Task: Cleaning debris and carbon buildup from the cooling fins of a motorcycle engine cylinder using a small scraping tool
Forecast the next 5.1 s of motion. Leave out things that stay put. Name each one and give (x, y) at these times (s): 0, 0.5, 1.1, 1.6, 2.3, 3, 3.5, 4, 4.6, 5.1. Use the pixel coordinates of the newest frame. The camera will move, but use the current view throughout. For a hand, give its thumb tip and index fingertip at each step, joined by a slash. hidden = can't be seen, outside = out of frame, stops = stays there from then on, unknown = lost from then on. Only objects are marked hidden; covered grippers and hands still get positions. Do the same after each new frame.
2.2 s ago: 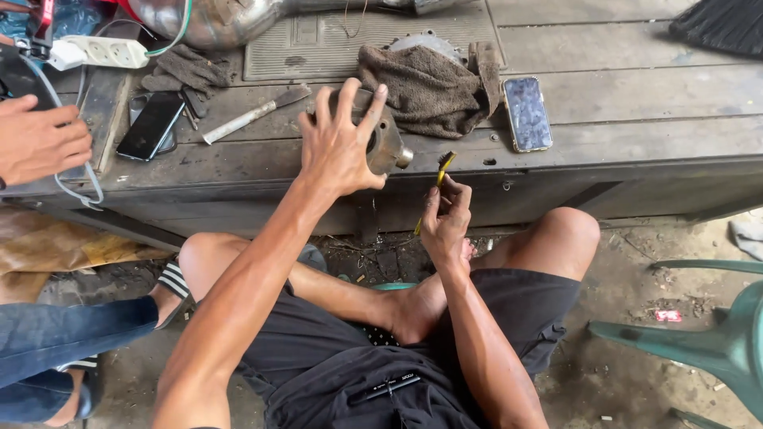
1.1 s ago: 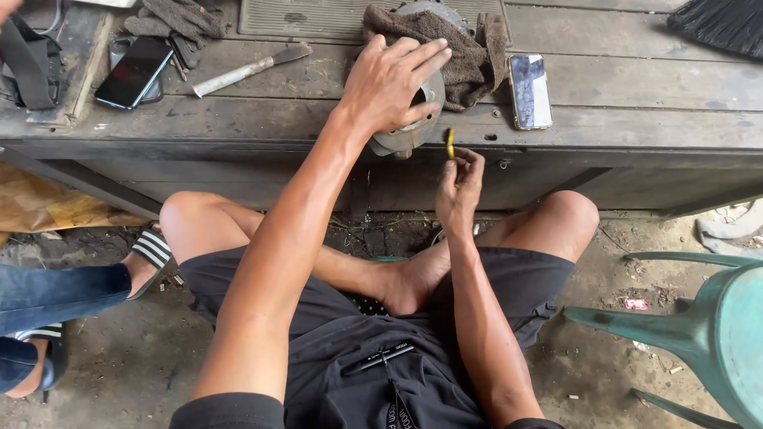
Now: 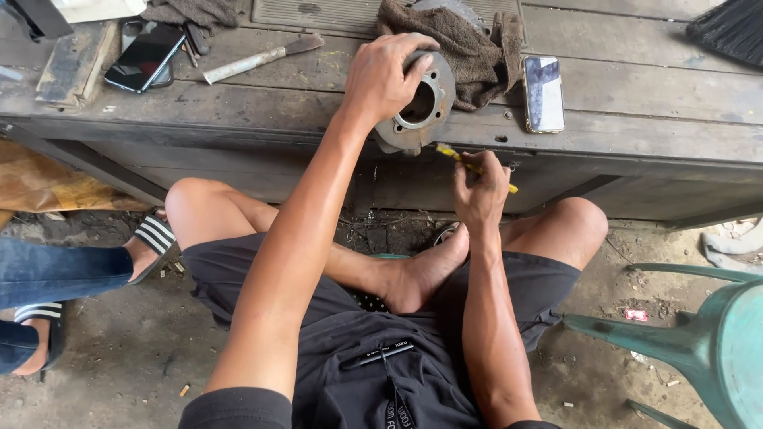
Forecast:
small yellow-handled brush: (472, 168) (450, 166) (436, 171) (445, 170) (454, 170) (484, 165) (457, 169) (457, 167) (455, 166) (466, 164)
right hand: (460, 165)/(465, 166) (427, 167)/(431, 172) (413, 174)/(417, 178) (423, 164)/(427, 177) (431, 164)/(438, 178) (467, 162)/(470, 169) (434, 170)/(443, 179) (438, 165)/(444, 171) (433, 166)/(439, 172) (448, 159)/(453, 164)

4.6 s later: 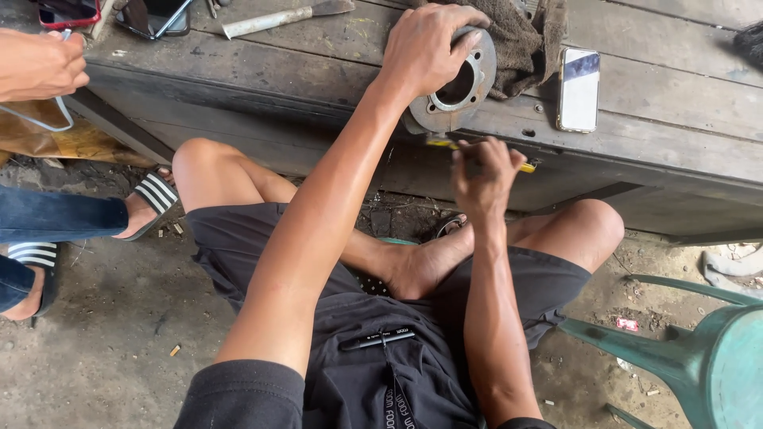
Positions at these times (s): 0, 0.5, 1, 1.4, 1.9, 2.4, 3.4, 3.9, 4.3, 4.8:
finned metal engine cylinder: (452, 80) (445, 80) (424, 87) (425, 86) (425, 87) (424, 87) (433, 77) (403, 62) (398, 62) (448, 57)
left hand: (479, 31)/(485, 21) (473, 35)/(476, 20) (460, 74)/(452, 30) (461, 94)/(451, 30) (465, 97)/(451, 31) (463, 93)/(449, 30) (492, 93)/(447, 5) (431, 49)/outside (408, 59)/outside (466, 94)/(466, 9)
right hand: (456, 153)/(462, 159) (472, 147)/(476, 153) (464, 153)/(466, 152) (473, 152)/(476, 150) (448, 161)/(450, 165) (464, 155)/(465, 156) (478, 151)/(477, 154) (469, 149)/(470, 152) (466, 145)/(468, 146) (459, 150)/(463, 148)

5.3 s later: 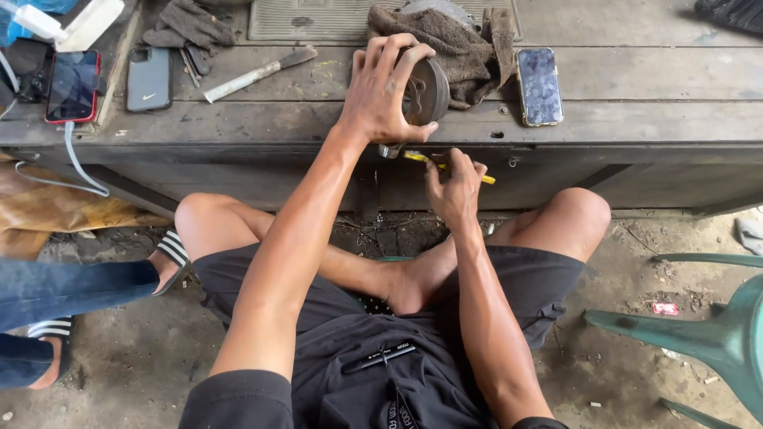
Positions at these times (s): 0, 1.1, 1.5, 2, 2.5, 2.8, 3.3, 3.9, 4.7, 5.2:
small yellow-handled brush: (447, 167) (426, 169) (424, 167) (431, 162) (439, 168) (439, 171) (420, 168) (422, 169) (425, 166) (434, 169)
right hand: (431, 164)/(442, 170) (413, 170)/(417, 172) (411, 165)/(417, 173) (420, 162)/(429, 170) (429, 166)/(434, 170) (427, 167)/(430, 172) (409, 164)/(413, 167) (412, 164)/(417, 169) (417, 163)/(421, 169) (424, 163)/(427, 169)

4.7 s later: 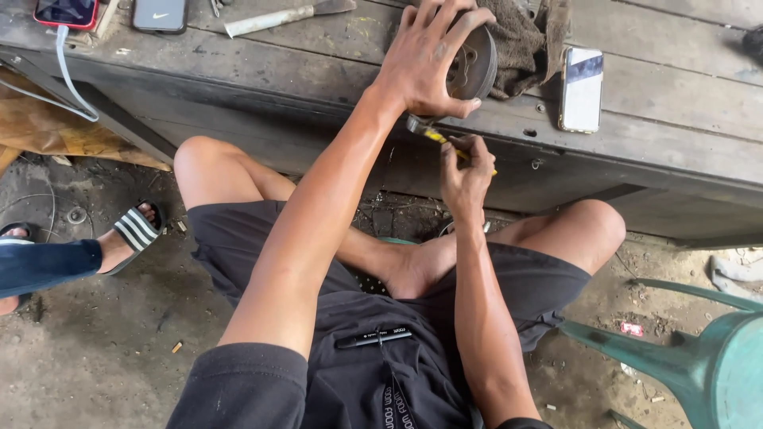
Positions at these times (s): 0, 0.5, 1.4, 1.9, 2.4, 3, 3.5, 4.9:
left hand: (474, 107)/(486, 23) (475, 102)/(488, 21) (476, 99)/(483, 9) (478, 97)/(482, 5) (478, 95)/(481, 2) (480, 87)/outside (487, 72)/outside unknown

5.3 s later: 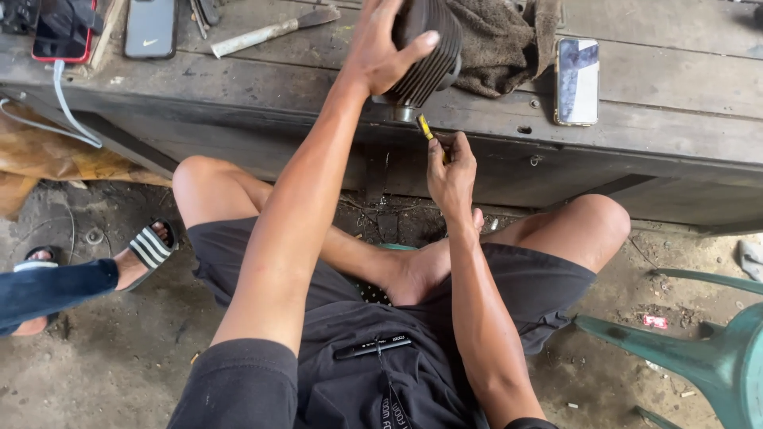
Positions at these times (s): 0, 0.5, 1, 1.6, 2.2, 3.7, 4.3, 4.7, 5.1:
finned metal engine cylinder: (420, 52) (372, 49) (381, 50) (379, 42) stops
small yellow-handled brush: (438, 145) (423, 138) (440, 127) (432, 123) (430, 117) (431, 122) (420, 125) (426, 122) (428, 120)
left hand: (433, 37)/outside (350, 30)/outside (363, 13)/outside outside stops
right hand: (435, 138)/(436, 149) (419, 133)/(423, 135) (428, 122)/(434, 126) (421, 123)/(424, 125) (418, 122)/(423, 127) (419, 124)/(422, 128) (411, 123)/(417, 126) (415, 120)/(419, 124) (416, 117)/(423, 124)

